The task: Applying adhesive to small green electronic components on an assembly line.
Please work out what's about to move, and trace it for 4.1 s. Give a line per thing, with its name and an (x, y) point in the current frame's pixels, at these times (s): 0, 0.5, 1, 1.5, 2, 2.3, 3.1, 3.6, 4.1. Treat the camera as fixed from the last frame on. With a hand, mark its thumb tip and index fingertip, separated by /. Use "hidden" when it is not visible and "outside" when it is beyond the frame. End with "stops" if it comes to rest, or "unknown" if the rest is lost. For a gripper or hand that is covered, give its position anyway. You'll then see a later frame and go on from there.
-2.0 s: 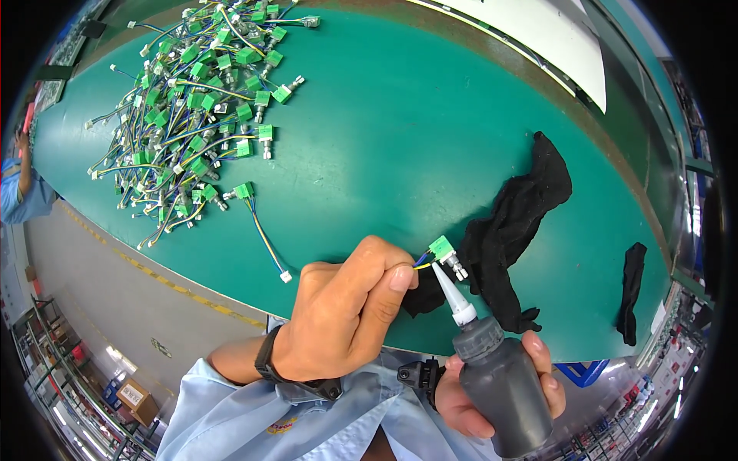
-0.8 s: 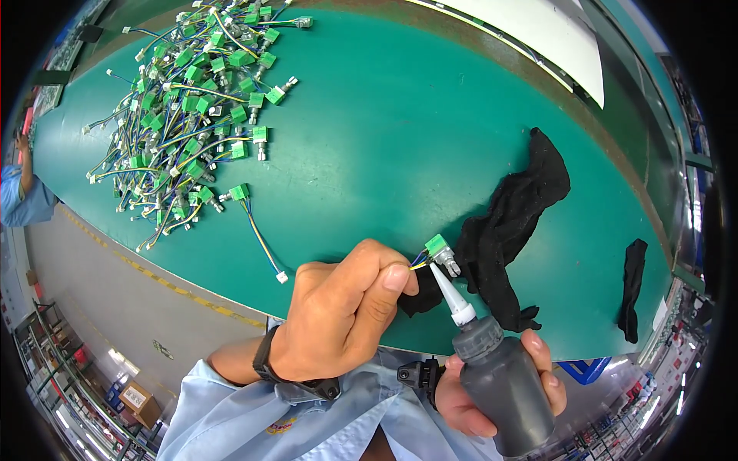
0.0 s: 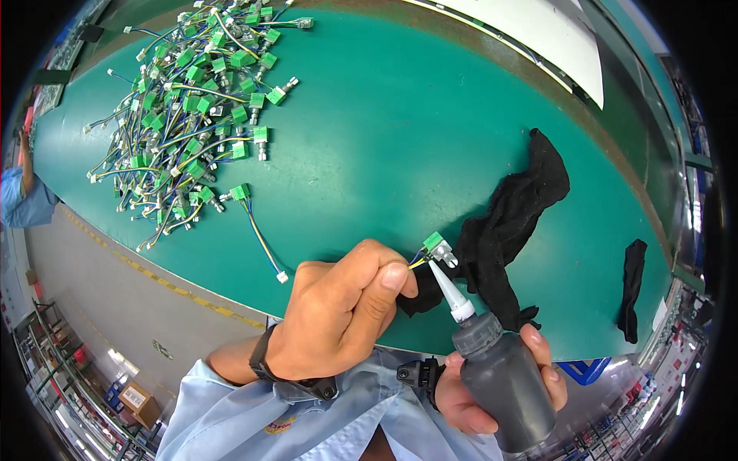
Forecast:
dark glue bottle with white nozzle: (504, 383) (516, 379) (518, 375) (552, 367) (559, 353) (573, 355) (563, 350) (552, 361) (496, 370)
green potentiometer with wires: (435, 244) (431, 239) (413, 223) (412, 142) outside outside outside stops
green potentiometer with wires: (240, 192) (240, 192) (240, 192) (240, 192) (240, 192) (240, 192) (240, 192) (240, 196) (384, 222)
left hand: (397, 263)/(398, 287) (390, 255)/(396, 288) (374, 246)/(396, 284) (350, 189)/(346, 191) outside outside outside (256, 229)/(236, 229) (353, 241)/(352, 251)
right hand: (483, 430)/(551, 379) (505, 427)/(561, 368) (510, 434)/(562, 364) (548, 406)/(580, 343) (571, 385)/(576, 330) (583, 384)/(583, 328) (574, 379)/(580, 331) (565, 399)/(581, 336) (480, 427)/(541, 355)

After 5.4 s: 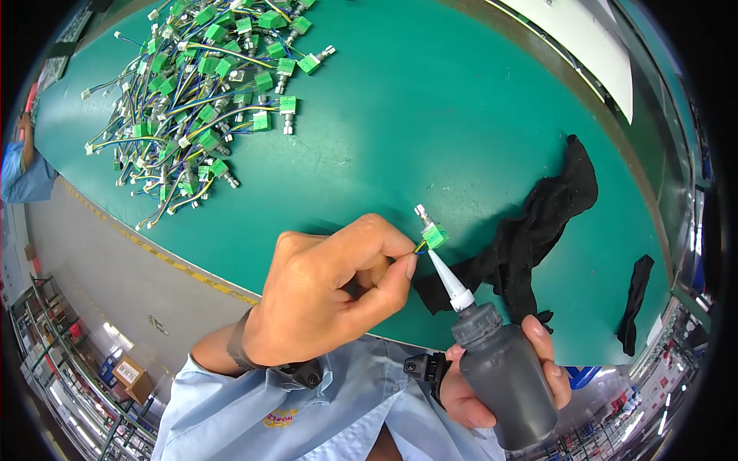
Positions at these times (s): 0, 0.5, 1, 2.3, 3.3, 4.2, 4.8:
dark glue bottle with white nozzle: (505, 376) (505, 376) (506, 375) (509, 379) (509, 378) (522, 386) (523, 382)
green potentiometer with wires: (435, 236) (435, 236) (435, 237) (436, 240) (434, 241) (423, 201) (438, 212)
left hand: (398, 260)/(397, 265) (399, 261)/(397, 266) (403, 262)/(401, 266) (406, 264)/(406, 267) (403, 264)/(408, 269) (396, 226)/(388, 236) (416, 245)/(404, 247)
right hand: (477, 425)/(554, 375) (480, 424)/(556, 372) (482, 427)/(557, 372) (485, 431)/(555, 381) (485, 430)/(556, 379) (501, 445)/(568, 384) (501, 430)/(574, 376)

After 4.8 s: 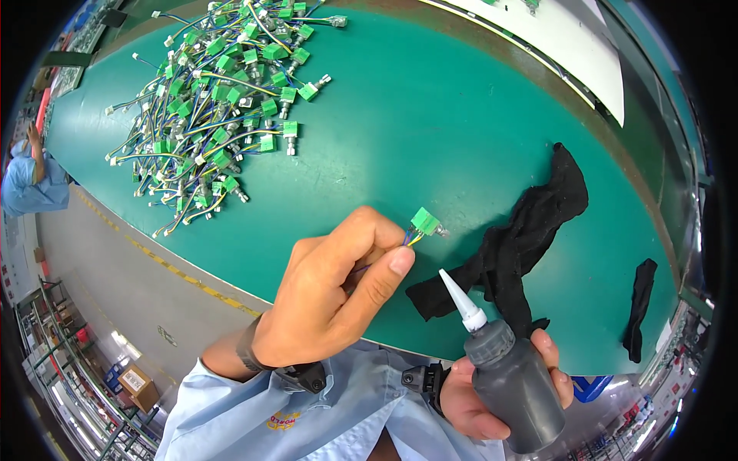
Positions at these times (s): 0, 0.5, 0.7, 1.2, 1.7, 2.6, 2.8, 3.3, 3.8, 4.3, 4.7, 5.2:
dark glue bottle with white nozzle: (514, 385) (509, 383) (508, 380) (505, 379) (504, 378) (502, 378) (502, 378) (502, 378) (501, 375) (510, 380) (549, 377) (571, 372)
green potentiometer with wires: (426, 222) (434, 236) (438, 241) (440, 244) (437, 245) (434, 244) (432, 244) (431, 242) (428, 239) (426, 230) (428, 90) outside
left hand: (404, 253)/(394, 255) (411, 265)/(401, 267) (413, 265)/(403, 269) (413, 269)/(403, 272) (411, 271)/(403, 273) (408, 268)/(399, 278) (406, 267)/(399, 279) (403, 261)/(401, 278) (402, 256)/(404, 276) (391, 252)/(396, 270) (313, 119)/(334, 114) outside

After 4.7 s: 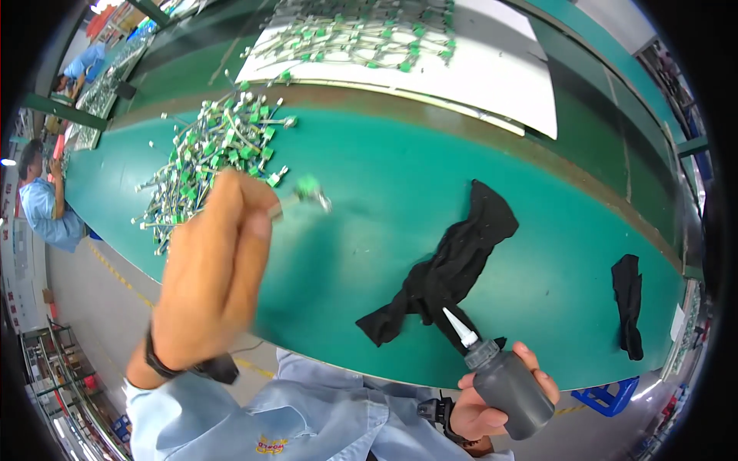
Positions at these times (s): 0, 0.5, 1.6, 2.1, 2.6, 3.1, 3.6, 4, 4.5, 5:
dark glue bottle with white nozzle: (509, 388) (540, 382) (541, 381) (540, 380) (540, 379) (539, 378) (538, 377) (540, 377) stops
green potentiometer with wires: (308, 187) (463, 35) (459, 67) (451, 69) (439, 65) stops
left hand: (256, 212)/(267, 208) (426, 24)/(418, 21) (429, 55)/(425, 52) (420, 57)/(418, 54) (409, 53)/(405, 51) (409, 55)/(407, 53) (387, 46)/(388, 42) (400, 54)/(399, 52) (393, 34)/(389, 30) (254, 39)/(248, 56)
right hand: (501, 421)/(547, 365) (551, 401)/(565, 357) (549, 400)/(567, 359) (550, 400)/(561, 359) (547, 399)/(563, 359) (547, 398)/(564, 358) (543, 395)/(555, 359) (557, 391)/(552, 357) (551, 400)/(555, 353) (556, 400)/(564, 358)

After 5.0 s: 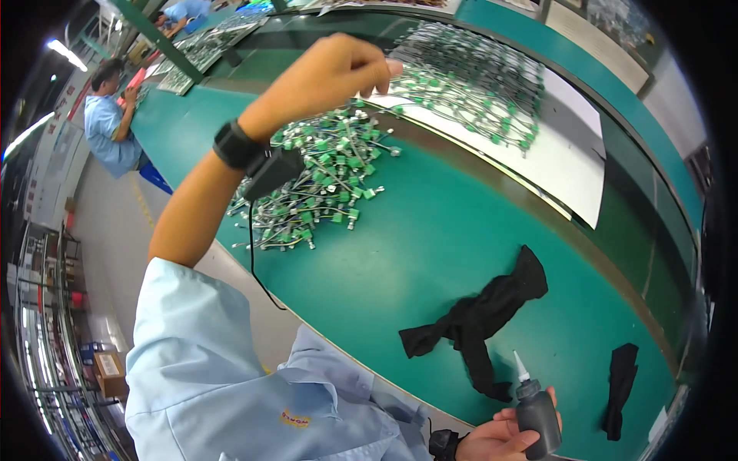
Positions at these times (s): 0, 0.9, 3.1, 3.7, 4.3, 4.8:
dark glue bottle with white nozzle: (537, 418) (537, 421) (454, 400) stops
green potentiometer with wires: hidden (401, 201) hidden (421, 297) stops
left hand: (395, 76)/(382, 86) (374, 215)/(367, 212) unknown
right hand: (543, 438)/(556, 406) (540, 446)/(562, 410) (427, 432)/(495, 400) stops

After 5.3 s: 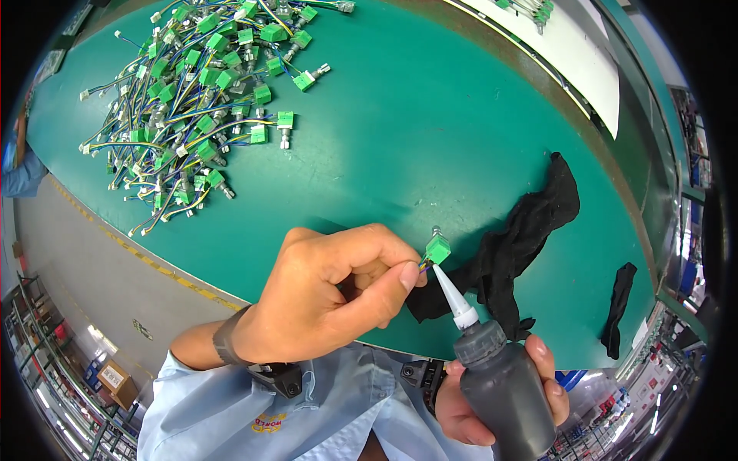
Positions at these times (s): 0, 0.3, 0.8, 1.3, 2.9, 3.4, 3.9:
dark glue bottle with white nozzle: (505, 392) (505, 392) (520, 396) (515, 397) (504, 387) (505, 402) (501, 391)
green potentiometer with wires: (438, 249) (437, 249) (446, 237) (445, 232) (450, 249) stops
left hand: (407, 268)/(407, 279) (406, 269)/(405, 281) (408, 256)/(410, 260) (412, 262)/(413, 262) (420, 274)/(417, 277) (420, 271)/(420, 272) (417, 270)/(414, 275)
right hand: (477, 440)/(556, 394) (476, 440)/(555, 395) (498, 454)/(567, 400) (495, 455)/(561, 390) (480, 440)/(555, 381) (478, 450)/(552, 413) (474, 444)/(550, 399)

